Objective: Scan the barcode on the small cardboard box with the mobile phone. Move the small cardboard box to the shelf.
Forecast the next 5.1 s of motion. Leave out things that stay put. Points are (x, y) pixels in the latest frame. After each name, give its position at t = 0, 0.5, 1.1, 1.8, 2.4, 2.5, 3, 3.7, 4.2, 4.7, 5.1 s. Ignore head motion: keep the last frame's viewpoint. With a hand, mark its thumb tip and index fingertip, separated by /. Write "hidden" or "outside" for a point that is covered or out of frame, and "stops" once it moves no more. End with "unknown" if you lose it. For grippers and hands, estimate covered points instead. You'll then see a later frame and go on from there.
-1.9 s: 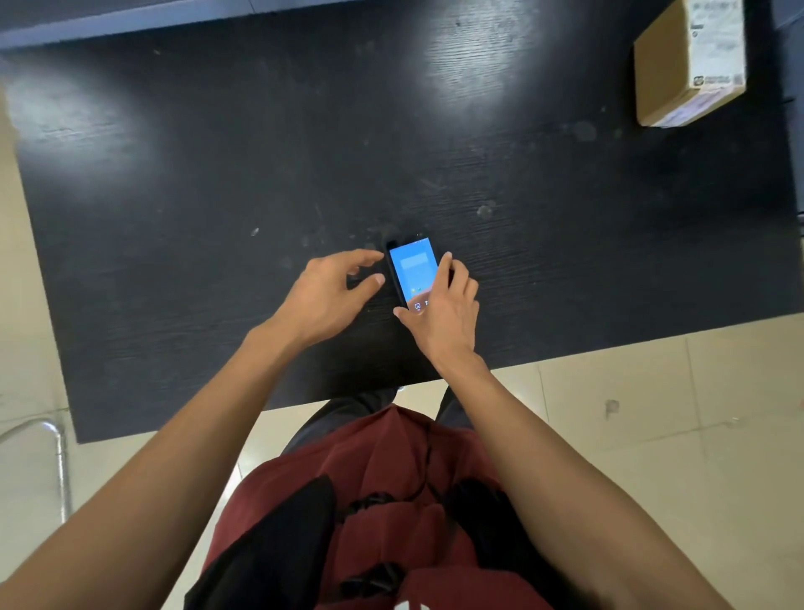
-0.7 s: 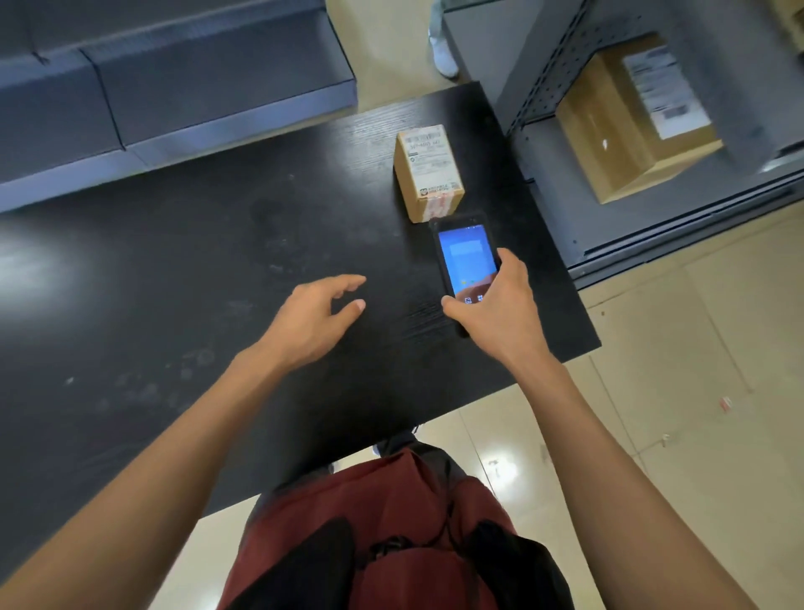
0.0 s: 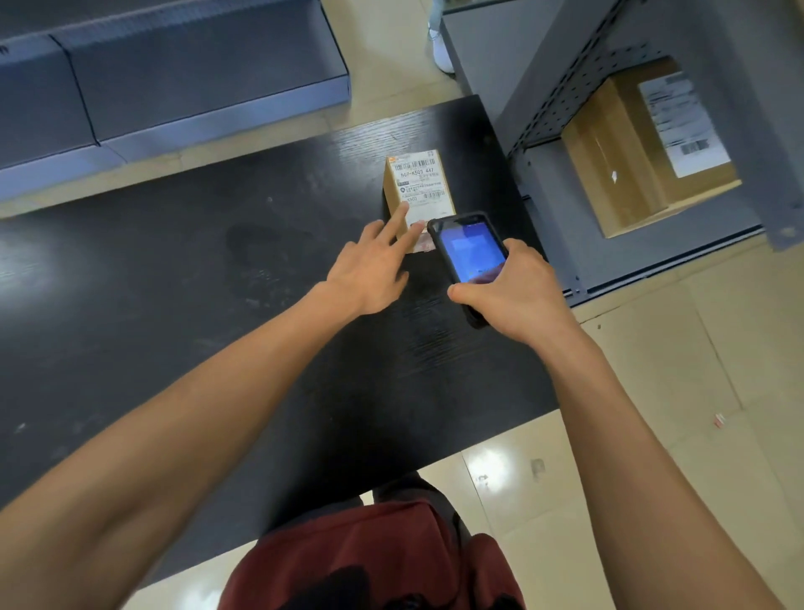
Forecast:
black mobile phone: (472, 259) (459, 231) (458, 236) (391, 298) (353, 330) (353, 331) (361, 344) (361, 344) (361, 344) (361, 344) hidden
small cardboard box with white barcode label: (418, 195) (418, 195) (418, 195) (418, 195) (418, 195) (418, 195) (418, 195) (439, 224) (561, 321) outside outside
left hand: (401, 274)/(415, 219) (399, 272)/(413, 222) (401, 268)/(414, 220) (325, 303)/(316, 264) (283, 333)/(277, 299) (294, 329)/(289, 294) (377, 241)/(371, 197) (423, 274)/(423, 225) (532, 382)/(557, 329) outside outside
right hand: (451, 289)/(491, 260) (439, 262)/(477, 241) (438, 265)/(479, 244) (375, 336)/(423, 281) (337, 363)/(380, 319) (337, 362)/(380, 321) (424, 250)/(463, 206) (447, 282)/(471, 241) (550, 401)/(600, 360) outside outside

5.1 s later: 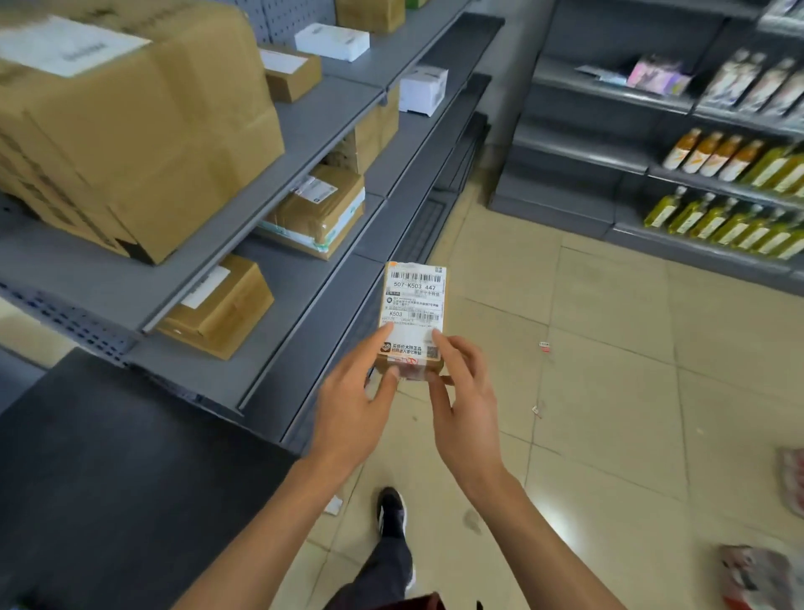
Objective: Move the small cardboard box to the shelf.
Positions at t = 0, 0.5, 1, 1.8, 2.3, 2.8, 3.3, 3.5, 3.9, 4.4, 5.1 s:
small cardboard box with white barcode label: (412, 317) (477, 204) (549, 134) (550, 68) (570, 37) (577, 17) outside (513, 3) (498, 19) (478, 48) (445, 53)
left hand: (393, 365)/(387, 316) (456, 250)/(459, 201) (532, 169)/(540, 128) (535, 95)/(537, 68) (556, 64)/(559, 39) (568, 45)/(569, 16) (530, 21)/(522, 8) (518, 25)/(507, 12) (511, 34)/(498, 25) (485, 58)/(475, 53) (448, 68)/(442, 54)
right hand: (440, 371)/(439, 326) (497, 257)/(497, 219) (564, 178)/(569, 143) (560, 97)/(565, 72) (577, 66)/(583, 44) (584, 42)/(587, 22) (543, 18)/(540, 4) (528, 18)/(523, 4) (515, 29)/(507, 19) (490, 54)/(481, 48) (455, 54)/(447, 49)

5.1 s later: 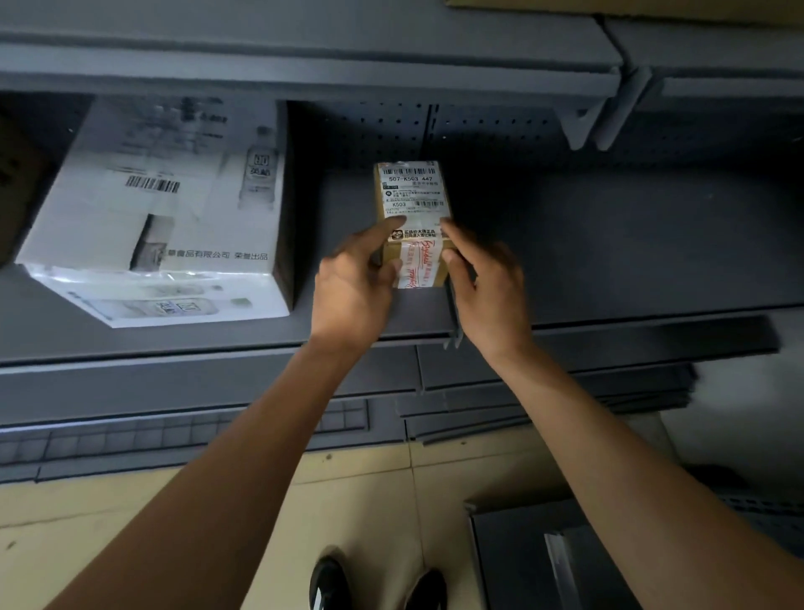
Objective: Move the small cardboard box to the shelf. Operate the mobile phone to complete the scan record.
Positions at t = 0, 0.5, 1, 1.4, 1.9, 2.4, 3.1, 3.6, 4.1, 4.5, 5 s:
small cardboard box with white barcode label: (413, 223) (405, 179) (405, 180) (395, 192) (395, 192) hidden hidden hidden hidden hidden hidden
left hand: (389, 268)/(400, 219) (375, 208)/(386, 163) (387, 222)/(380, 156) (321, 287)/(302, 221) outside unknown
right hand: (451, 254)/(448, 221) (433, 192)/(431, 161) (437, 208)/(438, 158) (338, 292)/(328, 262) outside unknown

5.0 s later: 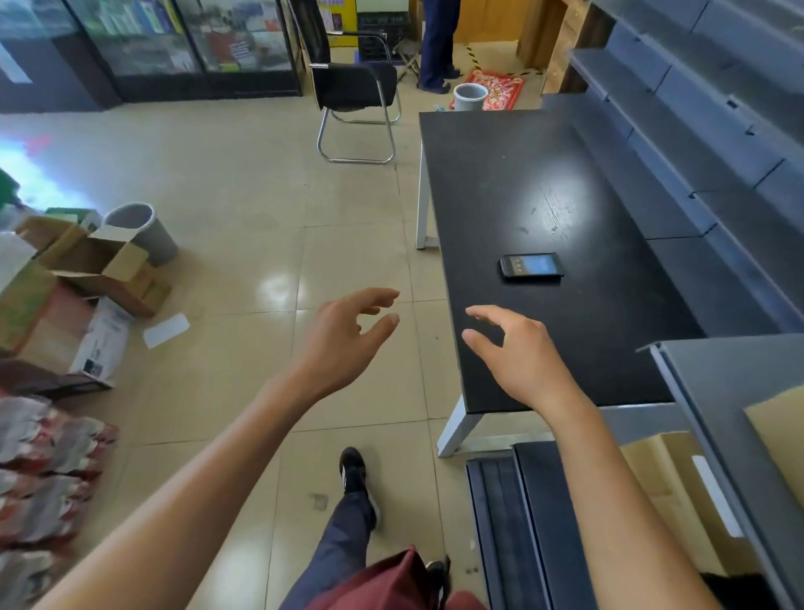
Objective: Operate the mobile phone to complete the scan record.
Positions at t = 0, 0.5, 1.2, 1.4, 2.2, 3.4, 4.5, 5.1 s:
black mobile phone: (530, 267) (530, 267) (530, 267) (530, 267) (533, 269) (533, 189) (493, 125) (478, 128)
left hand: (394, 313)/(397, 293) (377, 218)/(386, 210) (493, 207)/(503, 207) (510, 216)/(520, 216) (524, 238)/(531, 245) (502, 164)/(509, 168) (462, 93)/(468, 95) (461, 97)/(466, 101)
right hand: (469, 329)/(469, 303) (436, 236)/(443, 219) (527, 237)/(545, 232) (531, 249)/(550, 245) (506, 253)/(541, 277) (508, 188)/(545, 182) (474, 123)/(493, 120) (459, 124)/(486, 122)

